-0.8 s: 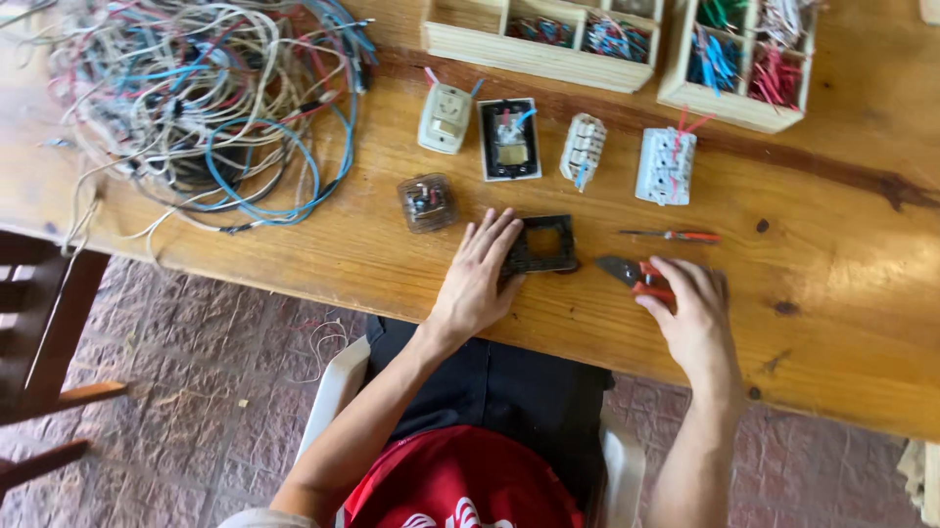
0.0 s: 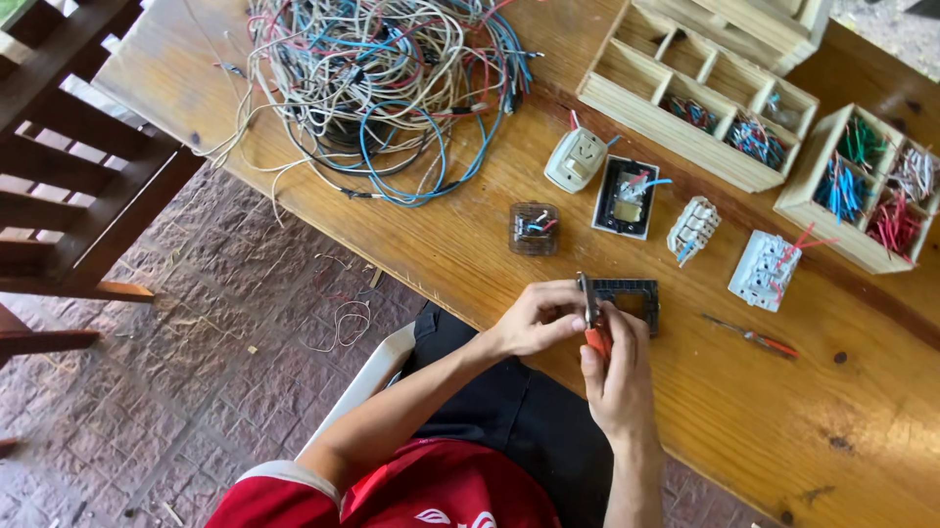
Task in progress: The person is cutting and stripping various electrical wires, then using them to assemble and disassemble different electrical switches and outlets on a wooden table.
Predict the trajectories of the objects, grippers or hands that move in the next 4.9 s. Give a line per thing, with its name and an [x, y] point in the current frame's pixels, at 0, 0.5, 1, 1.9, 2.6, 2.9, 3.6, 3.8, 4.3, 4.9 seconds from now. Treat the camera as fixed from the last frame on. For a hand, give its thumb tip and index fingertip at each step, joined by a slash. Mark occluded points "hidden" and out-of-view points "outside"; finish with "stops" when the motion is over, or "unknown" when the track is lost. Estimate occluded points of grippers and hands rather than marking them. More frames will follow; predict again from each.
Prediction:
orange-handled cutting shears: [593, 321] [611, 335] [728, 370] [708, 361] [702, 356] [709, 357] [720, 384] [699, 334] [537, 49] [499, 29]
short red wire piece: hidden hidden hidden hidden [478, 57] [471, 57] [474, 11] outside outside outside
left hand: [586, 330]/[603, 309] [572, 359]/[603, 308] [482, 219]/[490, 227] [477, 69]/[484, 54] [503, 94]/[501, 84] [495, 90]/[491, 85] [487, 48]/[492, 51] outside outside outside
right hand: [589, 349]/[605, 307] [595, 361]/[626, 322] [702, 399]/[720, 349] [697, 386]/[705, 345] [688, 381]/[709, 342] [694, 381]/[710, 343] [701, 403]/[719, 353] [685, 354]/[730, 314] [526, 72]/[577, 45] [490, 44]/[540, 38]

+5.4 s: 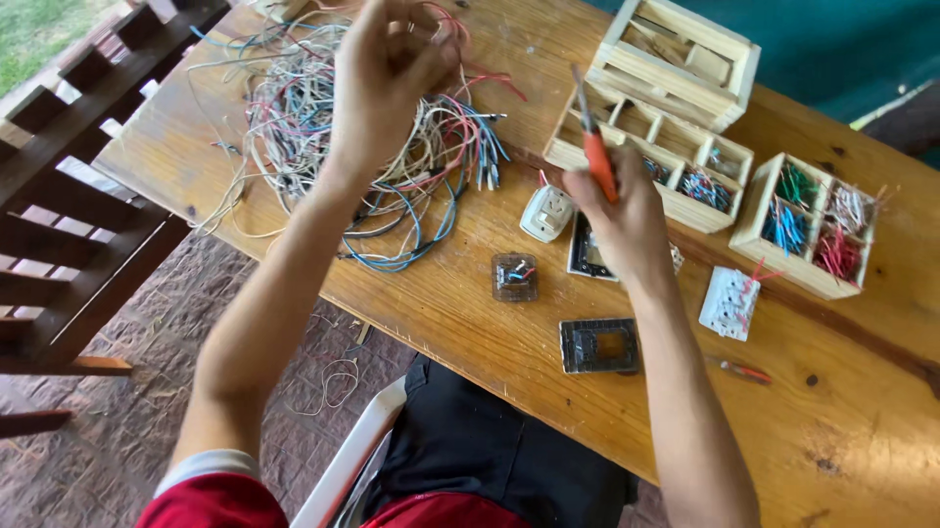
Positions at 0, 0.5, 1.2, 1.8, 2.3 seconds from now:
orange-handled cutting shears: [592, 139] [742, 414] [634, 376] [623, 385] [631, 402]
short red wire piece: [438, 32] [642, 380] [635, 343] [624, 347] [618, 366]
left hand: [463, 49]/[436, 35] [605, 365]/[597, 352] [622, 354]/[630, 345] [619, 351]/[616, 354] [611, 369]/[612, 395]
right hand: [569, 171]/[583, 168] [672, 393]/[687, 385] [619, 393]/[642, 364] [616, 402]/[632, 374] [623, 412]/[636, 386]

